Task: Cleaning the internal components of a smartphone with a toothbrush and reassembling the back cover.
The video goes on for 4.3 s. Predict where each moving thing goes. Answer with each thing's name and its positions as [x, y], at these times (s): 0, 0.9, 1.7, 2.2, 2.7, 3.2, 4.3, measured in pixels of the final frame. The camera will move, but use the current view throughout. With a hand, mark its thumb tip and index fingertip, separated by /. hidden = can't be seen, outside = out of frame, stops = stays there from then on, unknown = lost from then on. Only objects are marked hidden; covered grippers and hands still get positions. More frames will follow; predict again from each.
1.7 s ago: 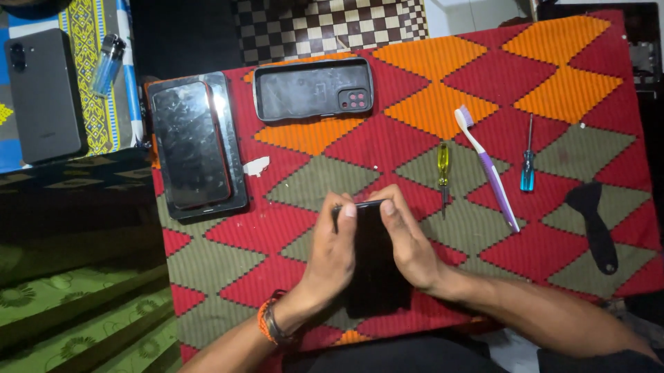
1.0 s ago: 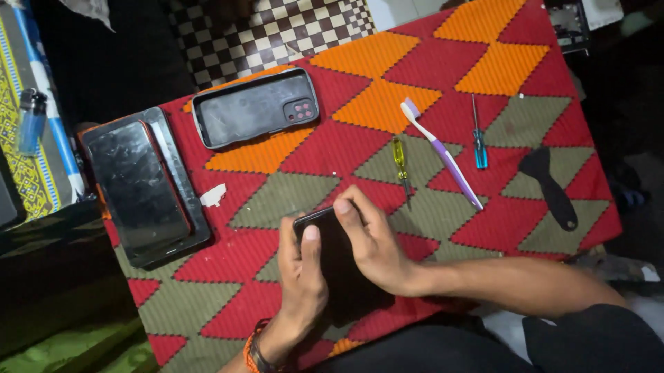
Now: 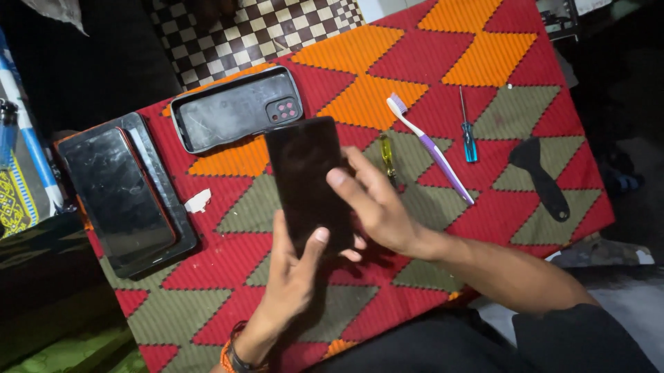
black smartphone: [312, 189] [318, 193] [315, 195] [333, 200] [323, 217] [318, 227] [308, 229]
left hand: [320, 229]/[315, 206] [297, 222]/[309, 208] [294, 213]/[302, 198] [310, 219]/[314, 216] [303, 219]/[321, 204] [304, 218]/[317, 236] [330, 225]/[324, 209]
right hand: [328, 175]/[322, 178] [339, 184]/[329, 175] [329, 187]/[321, 171] [359, 160]/[342, 163] [337, 177]/[325, 181] [330, 177]/[317, 180] [312, 192]/[299, 174]

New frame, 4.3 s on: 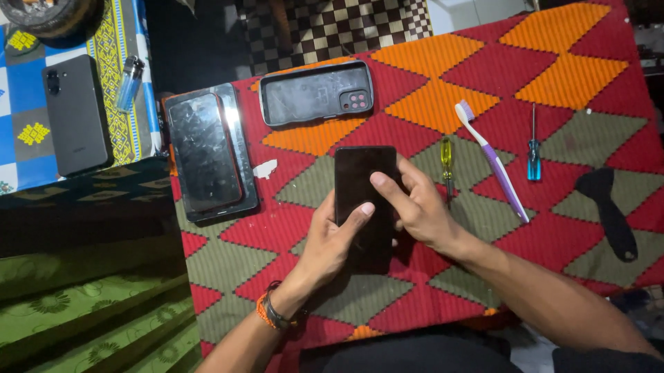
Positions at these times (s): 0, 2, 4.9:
black smartphone: [366, 207] [344, 193] [348, 193]
left hand: [392, 203]/[388, 189] [368, 204]/[371, 192] [363, 206]/[376, 192]
right hand: [374, 176]/[363, 159] [511, 58]/[486, 63] unknown

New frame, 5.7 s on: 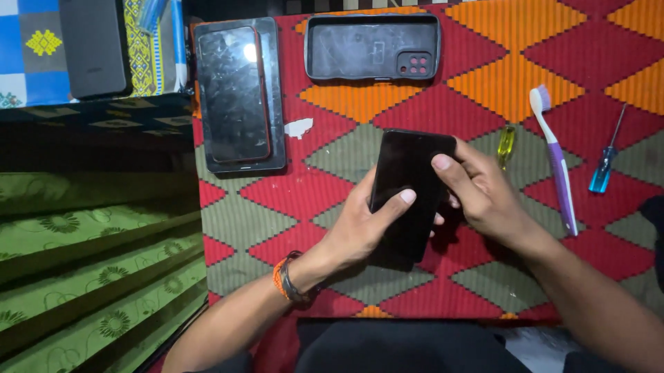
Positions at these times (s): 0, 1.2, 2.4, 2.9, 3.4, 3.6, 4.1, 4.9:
black smartphone: [407, 198] [401, 193] [400, 159] [422, 154] [434, 161] [434, 152] [412, 176] [432, 172]
left hand: [412, 190]/[418, 169] [428, 224]/[389, 132] [397, 183]/[394, 155] [399, 191]/[400, 152] [410, 198]/[416, 163] [417, 200]/[399, 139] [425, 240]/[398, 138] [438, 228]/[424, 156]
right hand: [441, 160]/[419, 155] [423, 202]/[422, 208] [425, 195]/[424, 209] [448, 160]/[439, 139] [453, 158]/[452, 161] [446, 162]/[454, 164] [419, 220]/[430, 176] [447, 171]/[444, 140]

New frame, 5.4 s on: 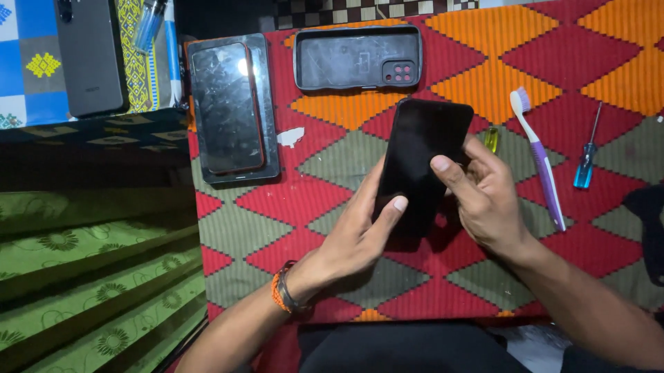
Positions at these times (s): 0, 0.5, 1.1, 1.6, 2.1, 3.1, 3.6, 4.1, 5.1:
black smartphone: [421, 166] [421, 167] [424, 180] [429, 174] [421, 178] [416, 174] [415, 178] [415, 177] [424, 170]
left hand: [400, 202]/[396, 146] [412, 202]/[407, 155] [428, 229]/[419, 163] [429, 228]/[422, 161] [428, 235]/[417, 149] [427, 234]/[409, 143] [425, 234]/[409, 146] [425, 235]/[409, 145] [414, 207]/[388, 139]
right hand: [433, 159]/[430, 133] [437, 161]/[433, 130] [414, 200]/[447, 120] [421, 194]/[419, 139] [419, 199]/[413, 141] [434, 194]/[439, 120] [424, 200]/[431, 128] [421, 196]/[427, 133] [448, 163]/[429, 128]

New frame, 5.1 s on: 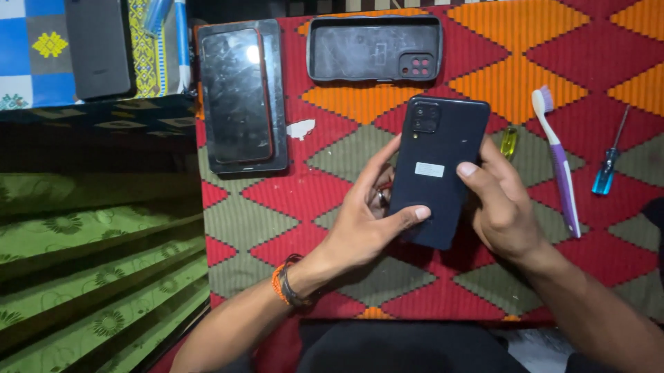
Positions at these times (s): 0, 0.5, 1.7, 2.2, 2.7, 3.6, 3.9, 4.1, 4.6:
left hand: [425, 210]/[401, 136] [423, 208]/[400, 139] [421, 201]/[409, 152] [422, 200]/[412, 153] [421, 200]/[413, 155] [417, 196]/[413, 155] [417, 195]/[414, 155] [401, 182]/[413, 158] [393, 177]/[421, 163]
right hand: [463, 164]/[444, 126] [459, 161]/[444, 124] [456, 163]/[445, 118] [455, 163]/[447, 116] [452, 163]/[450, 112] stops

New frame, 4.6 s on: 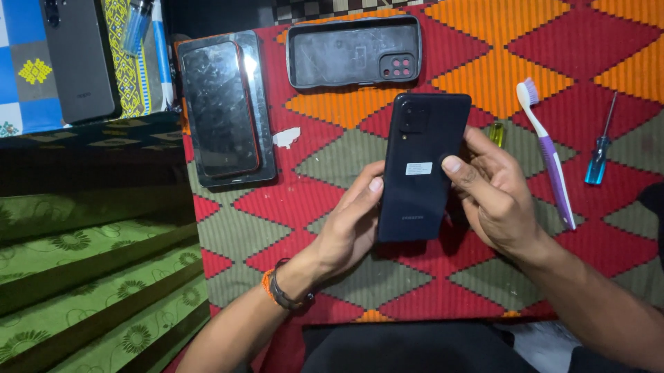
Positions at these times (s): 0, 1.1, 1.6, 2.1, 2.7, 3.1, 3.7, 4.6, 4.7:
black smartphone: [421, 167] [406, 175] [409, 171] [412, 173] [411, 180] [418, 176] [413, 152] [359, 49] [359, 47]
left hand: [377, 184]/[406, 167] [411, 213]/[387, 141] [409, 204]/[412, 166] [406, 206]/[415, 168] [399, 204]/[407, 166] [413, 218]/[379, 144] [404, 194]/[405, 110] [354, 88]/[358, 6] [352, 87]/[358, 6]
right hand: [444, 159]/[433, 114] [423, 171]/[415, 141] [432, 166]/[419, 135] [438, 169]/[427, 144] [433, 170]/[425, 140] [452, 150]/[438, 131] [465, 147]/[463, 138] [479, 136]/[469, 124] [479, 137]/[467, 125]

